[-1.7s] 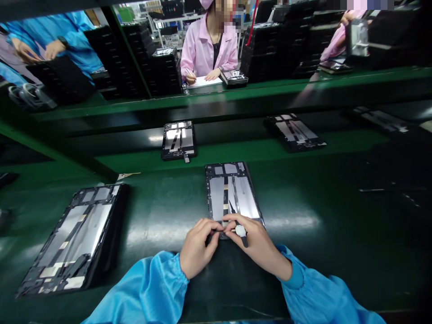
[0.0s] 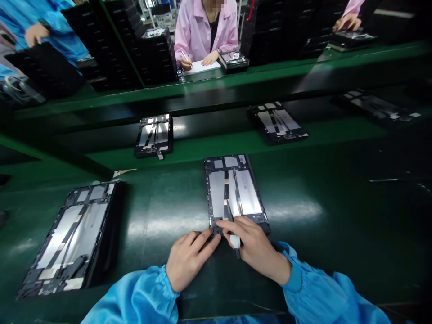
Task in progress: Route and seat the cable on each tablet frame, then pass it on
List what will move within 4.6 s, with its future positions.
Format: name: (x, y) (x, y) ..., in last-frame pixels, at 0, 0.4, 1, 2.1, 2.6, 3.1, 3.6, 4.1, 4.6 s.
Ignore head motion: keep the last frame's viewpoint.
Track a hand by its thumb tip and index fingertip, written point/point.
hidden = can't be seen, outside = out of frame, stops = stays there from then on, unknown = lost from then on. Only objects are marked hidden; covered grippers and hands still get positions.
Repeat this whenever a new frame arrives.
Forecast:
black tweezers with white pad: (234, 238) (247, 235) (256, 245) (256, 240) (269, 241) (263, 238) (275, 225) (244, 210) (244, 210)
left hand: (208, 246)/(218, 234) (209, 244)/(221, 232) (210, 244)/(221, 233) (222, 265)/(233, 253) (237, 283)/(243, 267) (238, 285)/(244, 267) (234, 278)/(242, 266) (213, 244)/(218, 239) (213, 244)/(218, 239)
right hand: (232, 233)/(216, 225) (235, 233)/(223, 222) (241, 238)/(234, 237) (238, 238)/(233, 235) (252, 244)/(254, 249) (249, 242)/(253, 246) (253, 228)/(258, 236) (227, 214)/(234, 218) (226, 216)/(231, 220)

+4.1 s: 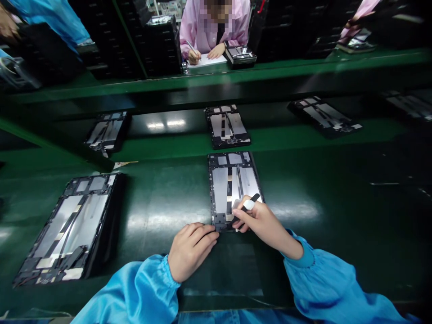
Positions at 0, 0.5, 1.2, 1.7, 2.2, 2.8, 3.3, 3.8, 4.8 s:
black tweezers with white pad: (247, 206) (246, 207) (245, 207) (255, 212) (256, 212) (258, 212) (271, 210) (250, 203) (274, 219)
black and silver tablet frame: (234, 189) (234, 189) (234, 189) (234, 189) (234, 189) (234, 189) (246, 142) (225, 116) (225, 116)
black and silver tablet frame: (227, 126) (227, 126) (227, 126) (227, 126) (227, 126) (227, 126) (227, 126) (178, 126) (254, 207)
left hand: (214, 239)/(219, 234) (214, 239)/(219, 234) (210, 240)/(222, 232) (209, 239)/(221, 230) (210, 238)/(224, 230) (213, 238)/(225, 230) (238, 173)/(241, 163) (167, 125)/(162, 122) (208, 236)/(209, 210)
right hand: (230, 210)/(236, 215) (229, 211)/(233, 216) (229, 210)/(233, 215) (241, 213)/(244, 221) (241, 213)/(245, 220) (244, 213)/(246, 220) (255, 202)/(248, 202) (239, 200)/(233, 203) (259, 233)/(261, 200)

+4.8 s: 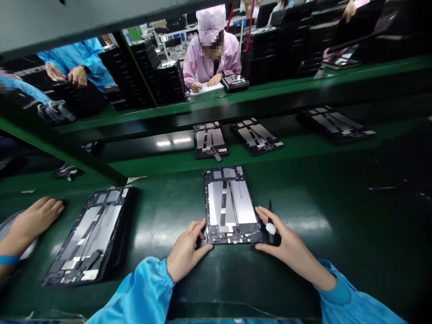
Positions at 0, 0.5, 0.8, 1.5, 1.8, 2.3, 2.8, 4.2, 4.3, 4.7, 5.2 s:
black tweezers with white pad: (271, 225) (243, 242) (234, 239) (230, 243) (232, 241) (248, 247) (253, 248) (263, 247) (271, 243) (236, 214) (233, 213)
left hand: (209, 243)/(209, 218) (219, 244)/(220, 243) (218, 239)/(219, 239) (206, 249)/(217, 239) (207, 249)/(219, 240) (208, 249)/(218, 239) (206, 250)/(218, 243) (238, 280)/(249, 273) (238, 279)/(249, 273) (211, 250)/(216, 245) (211, 249)/(216, 242)
right hand: (257, 240)/(257, 207) (234, 241)/(223, 231) (225, 236)/(215, 230) (228, 237)/(214, 233) (227, 235)/(215, 229) (235, 243)/(231, 242) (239, 243)/(231, 240) (250, 250)/(255, 257) (254, 243)/(258, 251) (221, 220)/(228, 223) (220, 219)/(227, 222)

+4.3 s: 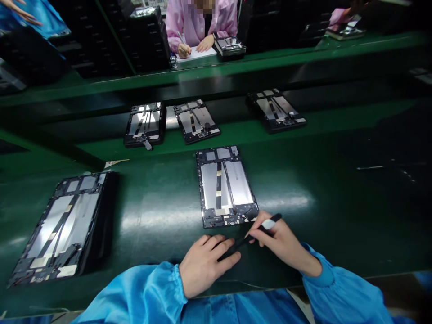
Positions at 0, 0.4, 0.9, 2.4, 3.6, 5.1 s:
black tweezers with white pad: (265, 226) (230, 198) (227, 197) (241, 203) (256, 194) (249, 183)
black and silver tablet frame: (225, 185) (225, 185) (225, 185) (225, 185) (196, 179) (165, 119)
black and silver tablet frame: (196, 121) (196, 121) (196, 121) (196, 121) (196, 121) (167, 148)
left hand: (230, 260)/(241, 253) (203, 236)/(208, 231) (203, 234)/(208, 227) (200, 233)/(214, 224) (171, 196)/(169, 184) (152, 163)/(147, 162)
right hand: (248, 227)/(251, 234) (214, 206)/(221, 208) (212, 205)/(220, 208) (226, 206)/(231, 211) (247, 189)/(246, 198) (244, 175)/(233, 172)

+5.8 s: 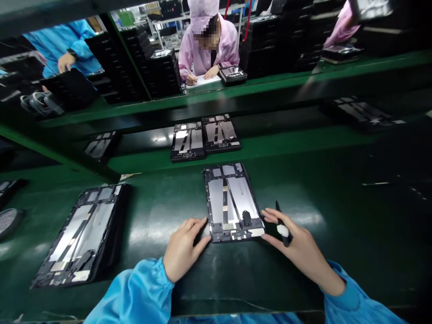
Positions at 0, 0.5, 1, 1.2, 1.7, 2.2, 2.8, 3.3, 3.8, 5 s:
black tweezers with white pad: (282, 228) (235, 238) (234, 242) (234, 242) (244, 241) (249, 245) (253, 245) (265, 243) (259, 249) (235, 212)
left hand: (210, 238)/(211, 222) (220, 239)/(220, 239) (209, 246)/(218, 237) (209, 246)/(218, 238) (210, 246)/(222, 238) (211, 247)/(221, 238) (208, 247)/(220, 241) (216, 260)/(226, 251) (232, 279)/(245, 274) (212, 247)/(217, 242)
right hand: (263, 233)/(263, 211) (230, 233)/(218, 227) (230, 234)/(217, 230) (230, 235)/(217, 230) (232, 236)/(222, 229) (237, 242)/(231, 241) (239, 242)/(233, 240) (244, 243)/(243, 246) (244, 253)/(248, 258) (222, 219)/(227, 223)

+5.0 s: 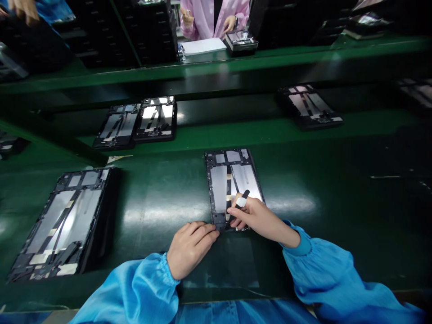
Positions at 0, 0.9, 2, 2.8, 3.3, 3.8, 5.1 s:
black tweezers with white pad: (240, 202) (255, 211) (269, 206) (275, 196) (268, 190) (281, 193) (244, 233)
black and silver tablet frame: (234, 187) (234, 187) (237, 186) (206, 103) stops
black and silver tablet frame: (157, 119) (157, 119) (157, 119) (107, 100) (111, 99) (216, 196) (242, 188)
left hand: (214, 238)/(218, 233) (210, 238)/(223, 230) (213, 236)/(225, 228) (151, 117)/(143, 114) (109, 114)/(110, 118) (188, 202)/(187, 210) (224, 232)/(223, 232)
right hand: (226, 210)/(230, 213) (242, 213)/(245, 220) (252, 203)/(254, 212) (261, 191)/(257, 192) (258, 183)/(249, 183) (273, 185)/(262, 174) (233, 226)/(223, 223)

